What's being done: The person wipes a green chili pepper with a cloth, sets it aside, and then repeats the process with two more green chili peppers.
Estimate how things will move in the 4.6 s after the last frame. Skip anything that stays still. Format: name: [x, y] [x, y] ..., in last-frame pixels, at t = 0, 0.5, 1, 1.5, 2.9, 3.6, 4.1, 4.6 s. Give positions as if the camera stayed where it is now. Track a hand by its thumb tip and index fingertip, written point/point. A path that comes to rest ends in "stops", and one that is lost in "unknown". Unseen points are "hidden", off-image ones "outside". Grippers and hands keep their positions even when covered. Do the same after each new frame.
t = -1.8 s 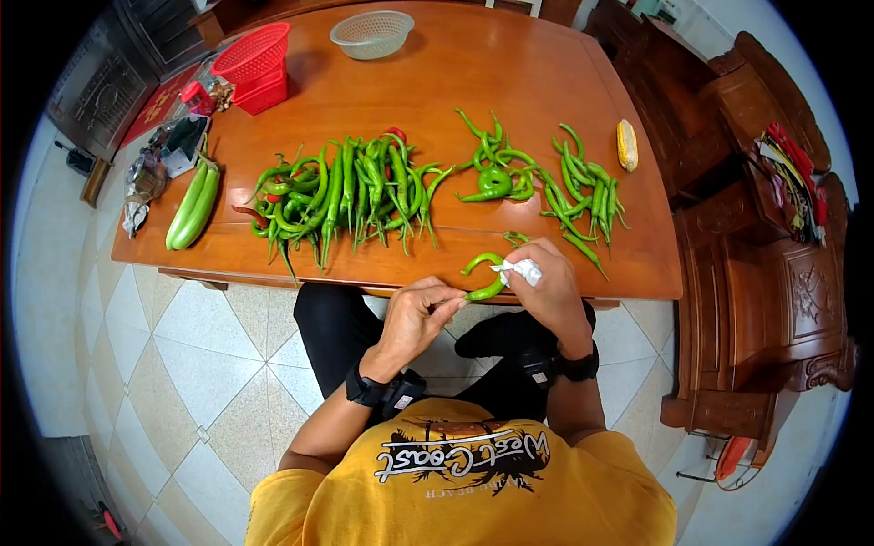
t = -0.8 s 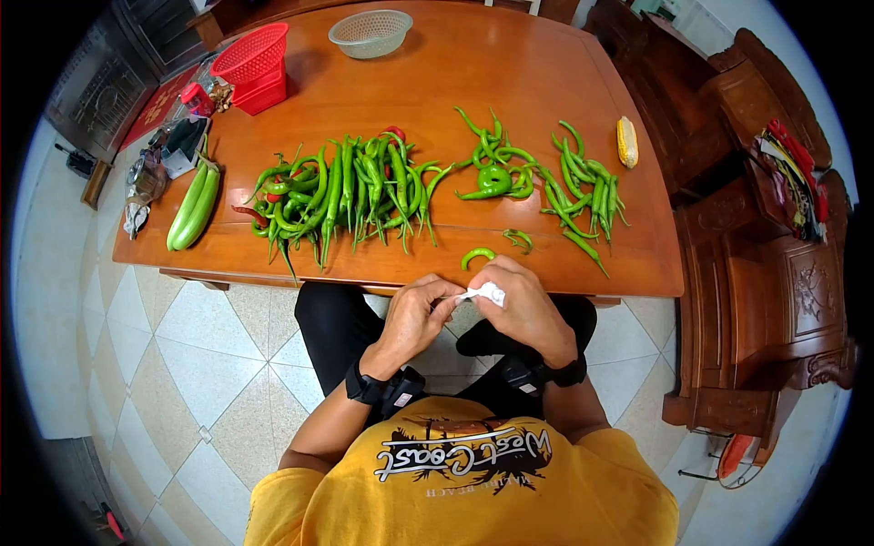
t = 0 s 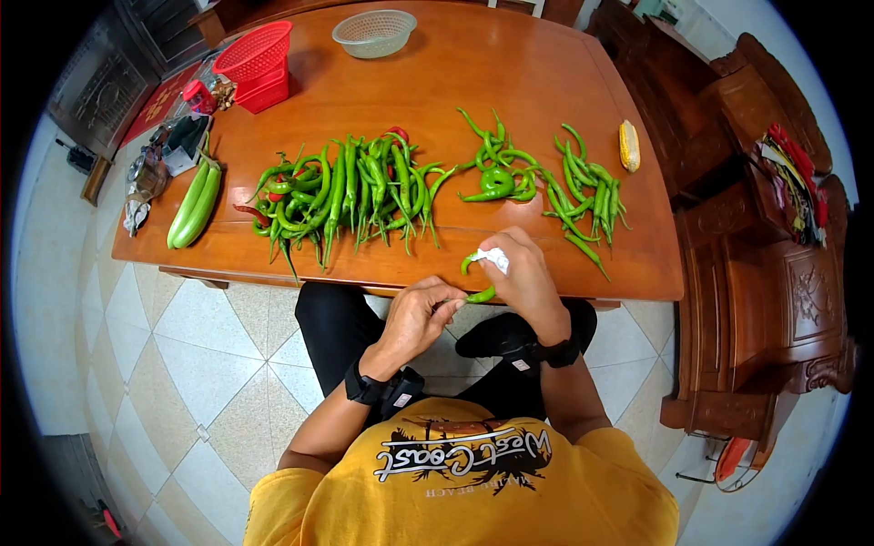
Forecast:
crumpled white cloth: [493, 258] [506, 266] [495, 273] [512, 260] [500, 276] [587, 259] [587, 262] [543, 267]
long C-shaped green chili: [481, 284] [492, 278] [481, 280] [495, 275] [470, 266] [400, 179] [345, 160] [349, 160]
short straight green chili: [583, 248] [583, 248] [583, 248] [583, 248] [583, 248] [573, 238] [570, 248] [522, 247]
left hand: [459, 304]/[460, 300] [457, 303]/[459, 300] [457, 303]/[458, 300] [457, 304]/[457, 301] [451, 286]/[451, 290] [356, 213]/[368, 216] [330, 196]/[328, 185] [430, 260]/[433, 245]
right hand: [486, 262]/[487, 251] [499, 269]/[499, 258] [487, 278]/[488, 265] [505, 263]/[506, 250] [492, 278]/[491, 261] [582, 259]/[586, 248] [583, 263]/[586, 253] [528, 267]/[535, 252]

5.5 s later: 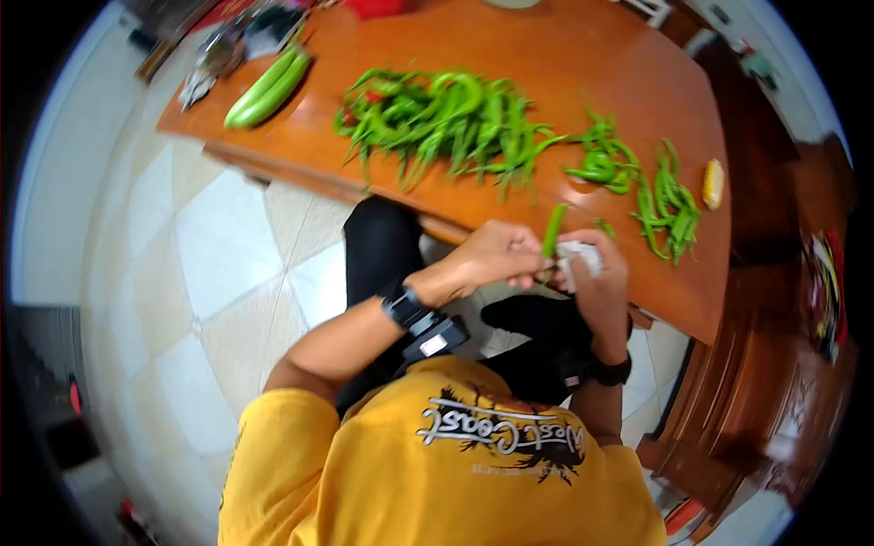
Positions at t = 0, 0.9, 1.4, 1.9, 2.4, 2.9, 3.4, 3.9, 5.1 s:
crumpled white cloth: [579, 259] [584, 245] [553, 221] [561, 231] [565, 244] [556, 248] [553, 251] [550, 257] [548, 264]
short straight green chili: [553, 229] [463, 251] [415, 259] [416, 281] [446, 275] [520, 252] [531, 253] stops
left hand: [549, 262]/[539, 266] [457, 274]/[447, 276] [415, 279]/[401, 286] [412, 301]/[409, 303] [440, 297]/[436, 297] [514, 271]/[504, 276] [524, 278]/[526, 284] [520, 282]/[514, 285] [523, 275]/[516, 276]
right hand: [570, 254]/[565, 241] [594, 227]/[578, 208] [547, 217]/[551, 202] [546, 225]/[548, 214] [574, 224]/[557, 217] [552, 244]/[551, 228] [546, 251]/[545, 238] [539, 251]/[540, 240] [537, 260]/[539, 250]

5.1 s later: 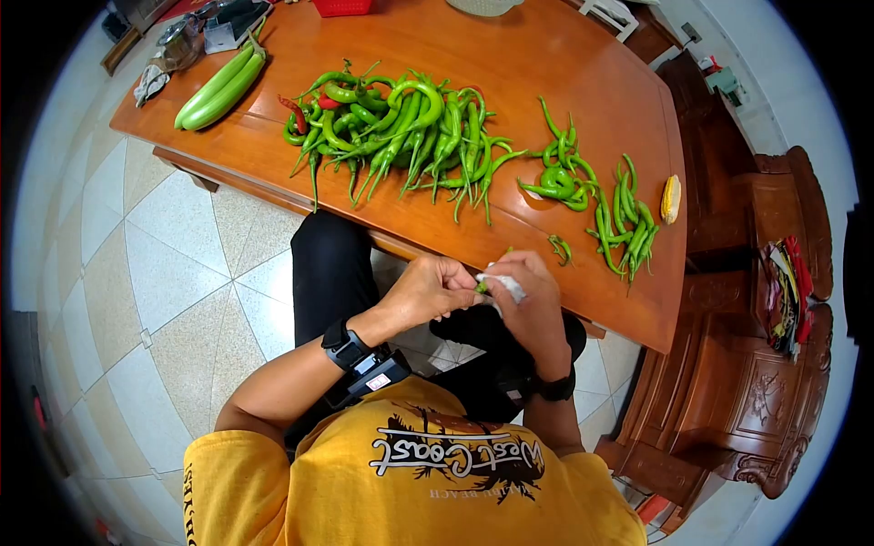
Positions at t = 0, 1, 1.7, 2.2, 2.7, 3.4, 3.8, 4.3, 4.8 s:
crumpled white cloth: [504, 287] [508, 295] [521, 281] [523, 283] [518, 288] [533, 277] [535, 270] [508, 277] [505, 281]
short straight green chili: [488, 283] [500, 269] [494, 283] [496, 284] [493, 288] [502, 278] [504, 278] [494, 285] [492, 286]
left hand: [477, 297]/[470, 297] [482, 294]/[468, 312] [479, 295]/[468, 313] [484, 300]/[472, 303] [488, 302]/[473, 309] [487, 296]/[468, 315] [486, 295]/[472, 318] [483, 292]/[476, 314] [484, 288]/[476, 312]
right hand: [493, 282]/[495, 272] [496, 289]/[497, 277] [504, 276]/[507, 266] [506, 278]/[509, 268] [503, 281]/[505, 272] [519, 269]/[522, 261] [520, 272]/[522, 249] [511, 283]/[503, 259] [507, 282]/[500, 261]

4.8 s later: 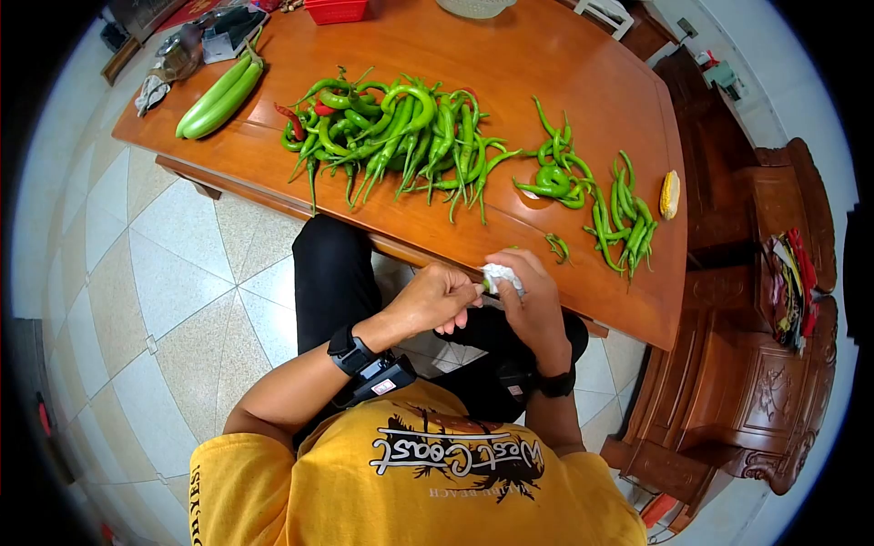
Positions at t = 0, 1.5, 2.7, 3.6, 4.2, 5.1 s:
crumpled white cloth: [501, 278] [499, 290] [542, 276] [545, 242] [542, 211] [530, 273]
short straight green chili: [488, 283] hidden [503, 271] [377, 98] stops
coiled dark green chili: [552, 182] [552, 182] [552, 182] [552, 182] [555, 182] [489, 249]
thin hooked green chili: [541, 191] [541, 191] [541, 191] [541, 191] [542, 185] [549, 231]
left hand: [481, 286]/[474, 310] [473, 291]/[477, 306] [470, 281]/[471, 293] [380, 142]/[373, 128] [399, 191]/[408, 187] [498, 272]/[495, 266]
right hand: [504, 279]/[496, 259] [494, 283]/[490, 272] [532, 267]/[532, 258] [541, 237]/[542, 223] [546, 212]/[540, 194] [524, 263]/[512, 248]

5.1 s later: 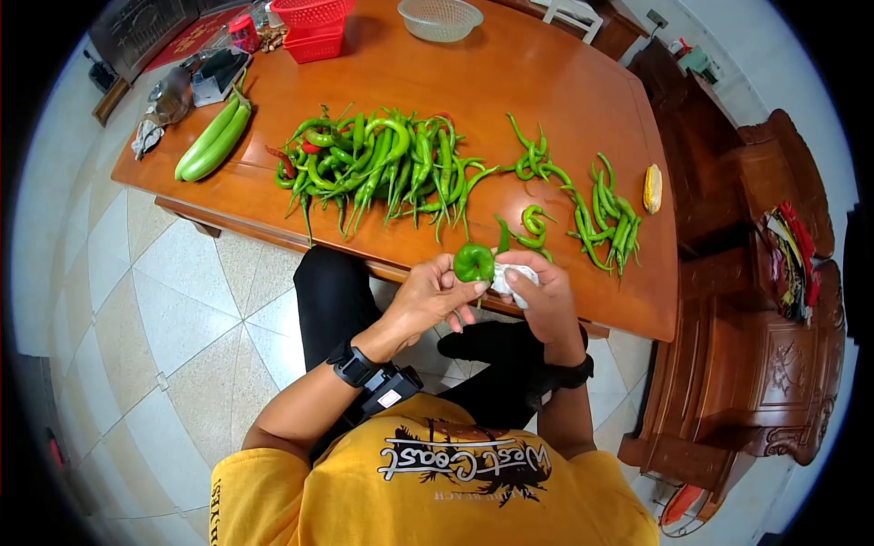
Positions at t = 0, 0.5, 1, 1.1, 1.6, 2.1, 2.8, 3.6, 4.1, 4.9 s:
crumpled white cloth: [515, 281] [502, 281] [513, 274] [509, 276] [515, 273] [533, 259] [561, 230] [540, 262] [539, 264] [543, 283]
small curled light green chili: [530, 217] [530, 217] [530, 217] [530, 217] [530, 217] [530, 217] [616, 196] [524, 238] [533, 252] [552, 274]
left hand: [484, 283]/[483, 278] [476, 284]/[475, 299] [458, 264]/[463, 264] [453, 265]/[451, 248] [411, 465]/[427, 426] outside [434, 406]/[459, 398] [472, 261]/[479, 266] [478, 272]/[481, 269] [490, 291]/[501, 278]
right hand: [508, 273]/[496, 260] [499, 280]/[492, 266] [510, 270]/[505, 257] [508, 272]/[503, 260] [516, 272]/[513, 260] [531, 258]/[530, 244] [558, 227]/[561, 206] [535, 255]/[529, 234] [530, 261]/[534, 243] [530, 278]/[537, 269]

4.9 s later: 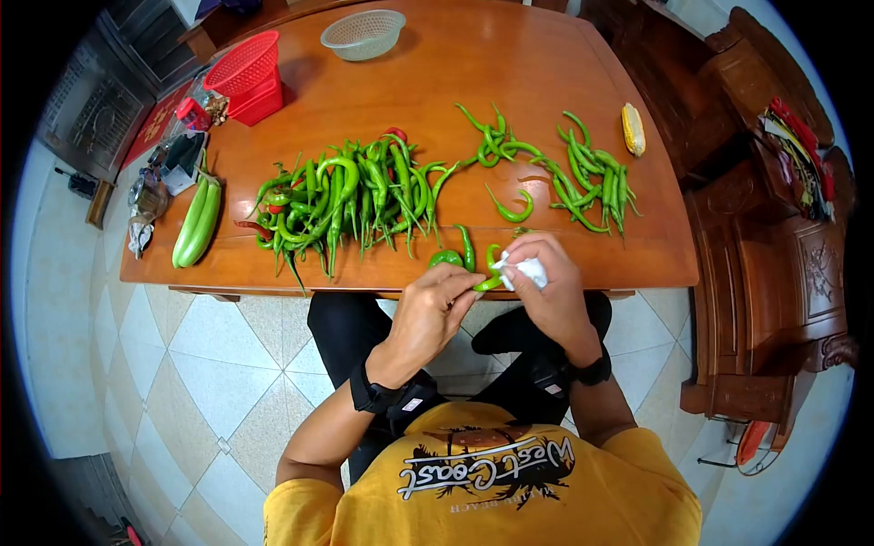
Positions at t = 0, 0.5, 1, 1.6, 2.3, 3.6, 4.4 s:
crumpled white cloth: [524, 272] [517, 270] [476, 272] [484, 269] [480, 274] [506, 260] [516, 259]
coiled dark green chili: [448, 259] [448, 259] [459, 224] [467, 199] stops
small curled light green chili: [492, 277] [482, 268] [432, 250] [463, 269] [462, 275] [478, 251] [484, 256]
left hand: [475, 293]/[481, 278] [472, 284]/[472, 267] [418, 261]/[421, 266] [456, 277]/[459, 291] [460, 271]/[462, 286] [461, 264]/[462, 259] [464, 267]/[461, 258]
right hand: [508, 270]/[514, 260] [513, 274]/[506, 262] [477, 275]/[468, 241] [485, 271]/[479, 255] [485, 272]/[475, 257] [503, 257]/[500, 243] [507, 255]/[507, 243]

